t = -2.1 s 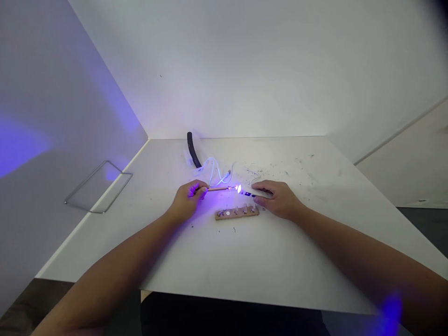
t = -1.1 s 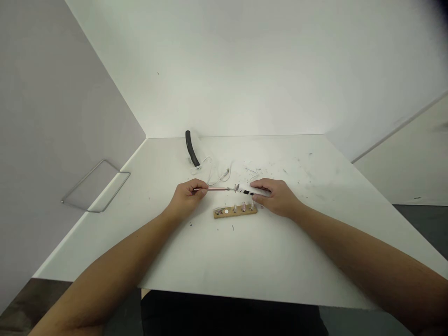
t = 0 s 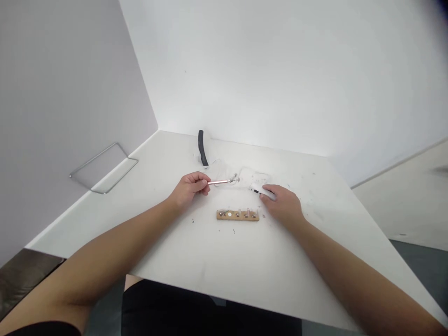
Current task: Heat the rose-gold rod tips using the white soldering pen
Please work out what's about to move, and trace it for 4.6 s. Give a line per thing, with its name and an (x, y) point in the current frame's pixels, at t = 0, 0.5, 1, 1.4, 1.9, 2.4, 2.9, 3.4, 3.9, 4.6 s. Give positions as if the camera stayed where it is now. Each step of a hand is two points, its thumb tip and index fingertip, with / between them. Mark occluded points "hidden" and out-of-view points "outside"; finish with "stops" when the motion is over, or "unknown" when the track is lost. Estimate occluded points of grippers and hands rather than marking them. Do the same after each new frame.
rose-gold rod: (214, 182) (216, 188) (217, 189) (216, 189) (216, 191) (216, 190) (209, 179) stops
white soldering pen: (265, 192) (254, 195) (254, 195) (254, 195) (254, 195) (254, 195) (254, 195) hidden hidden hidden
small metal tip holder with nail tip: (234, 178) (238, 188) (237, 192) (237, 191) (237, 192) (237, 191) (231, 207) (225, 213) (225, 211) (232, 208)
right hand: (264, 194)/(263, 188) (253, 200)/(254, 181) (237, 193)/(235, 184) (239, 193)/(237, 182) (237, 194)/(237, 182) (239, 190)/(240, 179) (235, 205)/(227, 190) (232, 212)/(215, 197) (231, 212)/(215, 199) (244, 214)/(231, 207)

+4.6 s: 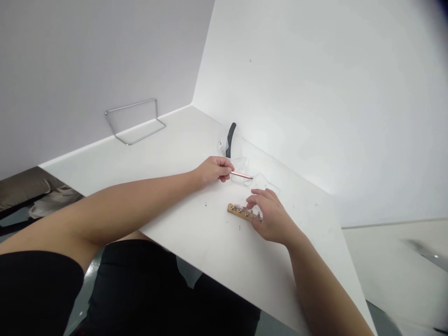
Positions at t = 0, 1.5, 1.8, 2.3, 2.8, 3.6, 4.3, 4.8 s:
rose-gold rod: (237, 174) (240, 189) (240, 189) (242, 192) (241, 192) (240, 188) (249, 187) (250, 193)
small metal tip holder with nail tip: hidden hidden hidden hidden hidden (259, 209) (282, 193) (279, 195)
left hand: (231, 171)/(233, 171) (229, 187)/(238, 193) (229, 191)/(237, 196) (237, 206)/(238, 201) (237, 207)/(236, 202) (237, 203)/(238, 198) (248, 205)/(244, 198) (249, 212)/(246, 204)
right hand: (257, 217)/(248, 206) (252, 211)/(245, 193) (253, 210)/(244, 192) (254, 211)/(247, 192) (255, 211)/(249, 192) (261, 208)/(259, 187) (284, 195)/(287, 179) (276, 195)/(283, 181)

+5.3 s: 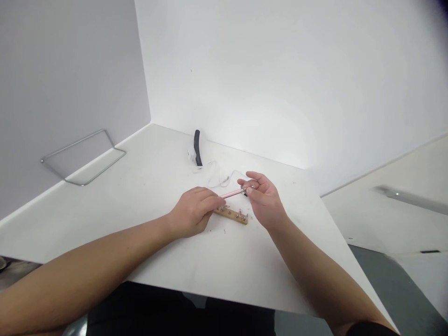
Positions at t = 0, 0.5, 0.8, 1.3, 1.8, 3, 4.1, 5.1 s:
rose-gold rod: (225, 196) (212, 183) (210, 180) (209, 180) (211, 186) stops
small metal tip holder with nail tip: (246, 189) (233, 175) (229, 172) (226, 175) (228, 186) (229, 192) stops
left hand: (212, 205)/(224, 205) (206, 189)/(210, 175) (205, 185)/(209, 178) (205, 185)/(206, 180) (208, 188)/(208, 184) (208, 190)/(211, 187) stops
right hand: (248, 188)/(249, 174) (261, 183)/(264, 173) (254, 199)/(255, 188) (254, 195)/(252, 188) (248, 200)/(246, 190) (248, 202)/(246, 192) (250, 199)/(246, 193) (251, 198)/(246, 193)

